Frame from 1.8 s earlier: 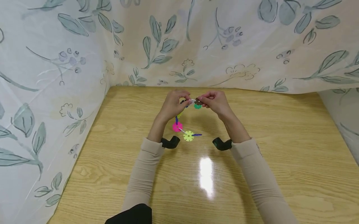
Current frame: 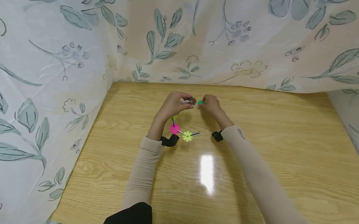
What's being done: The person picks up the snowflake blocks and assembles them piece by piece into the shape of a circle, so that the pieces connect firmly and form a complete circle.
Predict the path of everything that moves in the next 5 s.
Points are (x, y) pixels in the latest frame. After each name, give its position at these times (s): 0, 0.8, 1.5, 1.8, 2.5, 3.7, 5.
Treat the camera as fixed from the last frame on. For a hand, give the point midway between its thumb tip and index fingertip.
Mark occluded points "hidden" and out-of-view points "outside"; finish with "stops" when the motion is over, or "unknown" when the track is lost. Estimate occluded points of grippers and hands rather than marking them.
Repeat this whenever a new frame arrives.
multicolored snowflake block chain: (175, 123) (173, 123) (176, 121) (178, 120) (179, 123) (183, 124) (168, 126)
teal snowflake block: (201, 103) (201, 102) (199, 98) (198, 98) (197, 97) (193, 96) (178, 101)
left hand: (195, 102) (192, 103) (194, 98) (196, 98) (196, 99) (194, 99) (178, 103)
right hand: (203, 104) (202, 103) (200, 99) (200, 100) (199, 98) (195, 98) (181, 111)

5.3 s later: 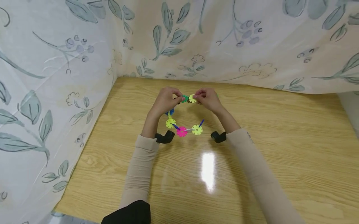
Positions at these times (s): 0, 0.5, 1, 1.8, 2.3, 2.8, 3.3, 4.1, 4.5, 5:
multicolored snowflake block chain: (173, 123) (182, 123) (186, 123) (179, 120) (176, 123) (170, 122) (167, 124) (167, 124) (176, 122) (181, 122)
teal snowflake block: (186, 98) (194, 97) (198, 96) (193, 96) (185, 95) (178, 94) (176, 96) (175, 96) (182, 93) (187, 93)
yellow snowflake block: (192, 98) (200, 97) (202, 96) (200, 96) (193, 95) (186, 93) (182, 95) (181, 95) (188, 92) (193, 91)
brown snowflake block: hidden hidden hidden hidden hidden (190, 99) (190, 99) (192, 95) (198, 92) (200, 92)
left hand: (185, 99) (196, 99) (199, 98) (200, 95) (194, 95) (187, 93) (184, 95) (184, 95) (190, 92) (195, 91)
right hand: (195, 97) (204, 94) (206, 95) (203, 94) (200, 91) (192, 98) (192, 101) (193, 96) (199, 92) (202, 91)

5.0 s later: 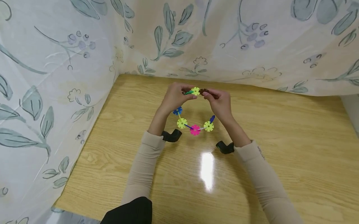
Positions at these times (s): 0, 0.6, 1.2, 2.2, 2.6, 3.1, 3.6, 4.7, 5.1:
multicolored snowflake block chain: (183, 123) (192, 124) (197, 127) (188, 127) (190, 127) (193, 126) (194, 127) (196, 128) (200, 127)
green snowflake block: hidden hidden hidden (217, 94) (217, 95) (216, 90) (211, 96) stops
left hand: (197, 92) (205, 94) (208, 93) (197, 96) (199, 97) (199, 94) (202, 95) (205, 95) (210, 96)
right hand: (205, 92) (209, 94) (208, 95) (218, 96) (219, 96) (219, 90) (212, 96) stops

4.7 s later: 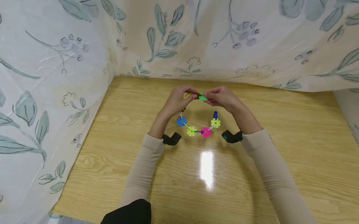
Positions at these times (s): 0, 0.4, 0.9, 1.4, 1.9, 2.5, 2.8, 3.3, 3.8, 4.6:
multicolored snowflake block chain: (191, 128) (195, 126) (198, 126) (201, 118) (202, 114) (203, 115) (203, 115) (203, 115) (203, 114) (207, 115)
green snowflake block: (203, 98) (204, 97) (202, 95) (199, 89) (201, 92) (203, 93) (202, 93) (203, 92) (202, 92) (207, 95)
left hand: (199, 95) (204, 95) (204, 95) (201, 90) (203, 91) (205, 94) (204, 93) (204, 93) (205, 92) (209, 95)
right hand: (205, 95) (205, 94) (207, 91) (216, 100) (212, 95) (211, 95) (212, 95) (213, 94) (213, 92) (214, 95)

